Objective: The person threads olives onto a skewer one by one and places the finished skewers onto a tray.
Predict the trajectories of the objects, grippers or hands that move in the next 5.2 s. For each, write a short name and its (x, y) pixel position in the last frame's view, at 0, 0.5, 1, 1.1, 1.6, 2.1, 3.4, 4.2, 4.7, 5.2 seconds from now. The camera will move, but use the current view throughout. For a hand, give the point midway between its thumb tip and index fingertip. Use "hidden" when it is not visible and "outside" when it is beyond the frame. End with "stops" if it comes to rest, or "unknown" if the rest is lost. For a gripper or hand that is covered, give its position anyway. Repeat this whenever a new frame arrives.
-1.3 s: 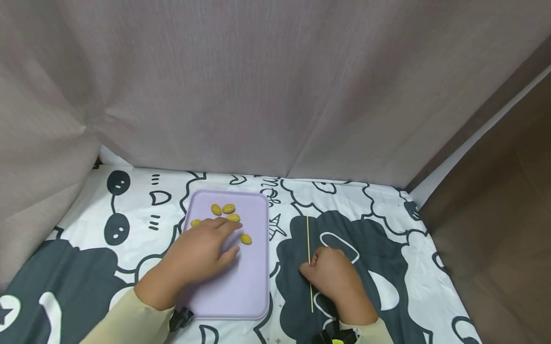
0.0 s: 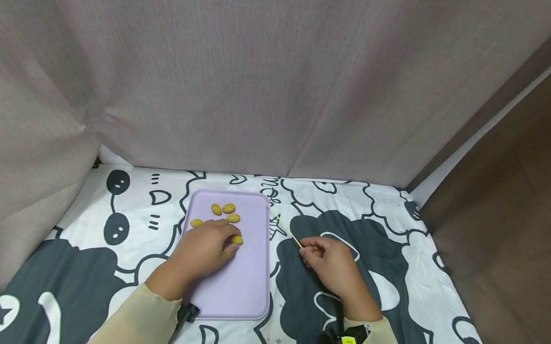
thin wooden skewer: (300, 246) (285, 235) (280, 239) (273, 240) (268, 243) stops
yellow-green olive: (237, 240) (226, 230) (213, 222) (213, 223) (210, 220) (210, 221) (212, 222) stops
left hand: (249, 240) (238, 230) (224, 220) (224, 220) (220, 217) (222, 220) (224, 222) (225, 224) stops
right hand: (309, 246) (306, 246) (302, 253) stops

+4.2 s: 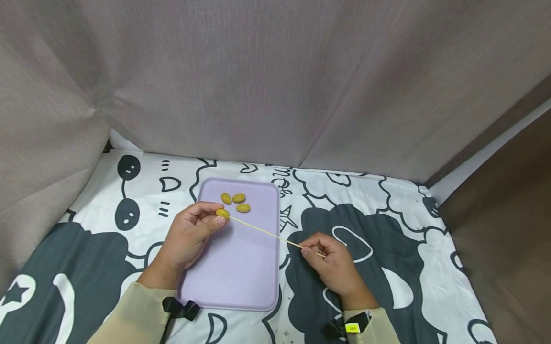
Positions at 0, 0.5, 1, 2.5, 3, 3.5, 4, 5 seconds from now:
thin wooden skewer: (277, 237) (277, 238) (276, 237) (274, 238) (273, 239) (271, 239) (268, 239) (264, 236)
yellow-green olive: (222, 214) (223, 215) (224, 215) (232, 221) (236, 223) (240, 225) (244, 228) (245, 227)
left hand: (235, 215) (236, 216) (236, 217) (243, 223) (247, 227) (250, 228) (255, 230) (256, 229)
right hand: (311, 247) (311, 248) (310, 247) (306, 248) (304, 250) (302, 249) (299, 249) (297, 247)

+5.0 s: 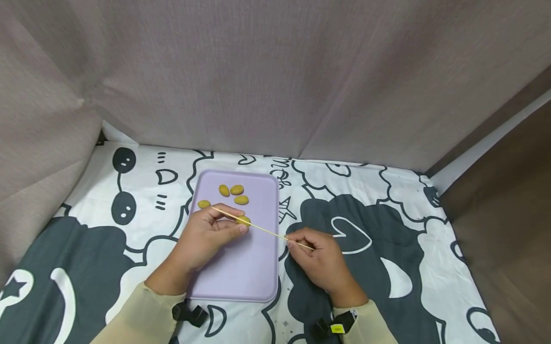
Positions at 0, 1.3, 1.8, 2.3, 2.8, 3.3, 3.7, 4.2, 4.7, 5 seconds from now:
thin wooden skewer: (263, 229) (256, 230) (252, 232) (256, 230) (254, 231) (254, 233) (248, 231) stops
yellow-green olive: (244, 221) (239, 224) (242, 226) (248, 224) (250, 228) (252, 231) (257, 235) (259, 238) stops
left hand: (255, 223) (251, 223) (255, 226) (260, 225) (261, 228) (264, 233) (268, 236) (271, 239) stops
right hand: (296, 240) (292, 241) (289, 242) (291, 239) (291, 241) (287, 241) (286, 242) (283, 243) stops

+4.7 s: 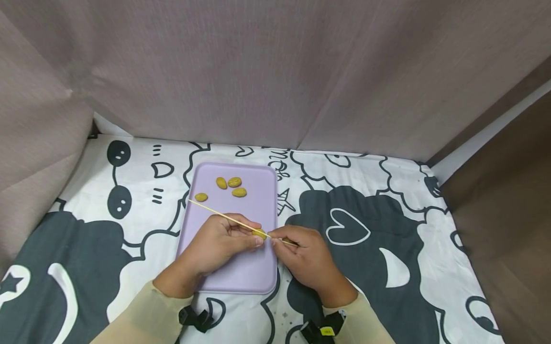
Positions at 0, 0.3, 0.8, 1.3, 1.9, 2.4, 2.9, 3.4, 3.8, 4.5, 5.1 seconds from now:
thin wooden skewer: (243, 225) (242, 223) (240, 224) (240, 222) (241, 223) (238, 223) (240, 219) (257, 206) (259, 204) (257, 206) (254, 208)
yellow-green olive: (259, 234) (260, 234) (259, 232) (259, 230) (260, 231) (261, 234) (261, 230) (276, 224) (278, 223) (276, 223) (274, 224)
left hand: (271, 234) (271, 234) (271, 232) (270, 230) (271, 232) (272, 233) (273, 230) (260, 220) (216, 195) (215, 197) (221, 196)
right hand: (278, 238) (277, 237) (278, 235) (285, 234) (285, 236) (282, 239) (281, 236) (293, 230) stops

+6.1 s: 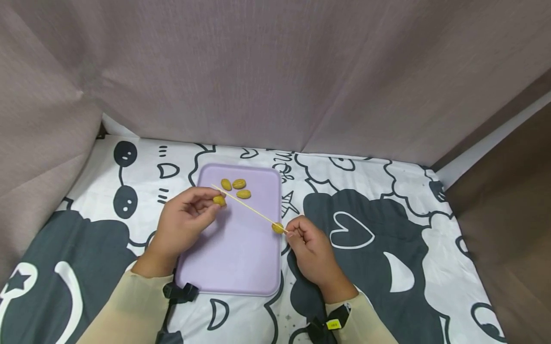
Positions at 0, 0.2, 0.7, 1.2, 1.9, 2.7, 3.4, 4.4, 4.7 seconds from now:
yellow-green olive: (219, 201) (213, 201) (209, 198) (199, 190) (198, 189) (206, 194) (217, 198) (228, 205) (231, 207)
left hand: (229, 202) (225, 202) (220, 198) (209, 189) (207, 188) (216, 193) (226, 200) (238, 207) (240, 209)

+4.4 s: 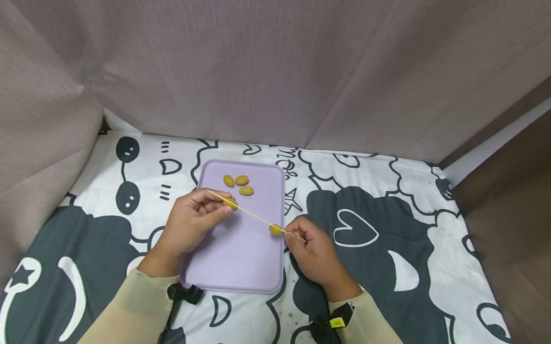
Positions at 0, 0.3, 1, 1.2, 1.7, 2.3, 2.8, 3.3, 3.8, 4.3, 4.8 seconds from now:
yellow-green olive: (230, 203) (233, 204) (241, 209) (242, 212) (247, 214) (252, 219) (255, 222) (259, 225) (260, 226) (260, 226) (256, 221)
left hand: (240, 204) (243, 206) (250, 211) (252, 213) (257, 216) (262, 220) (266, 223) (269, 225) (271, 227) (270, 227) (266, 221)

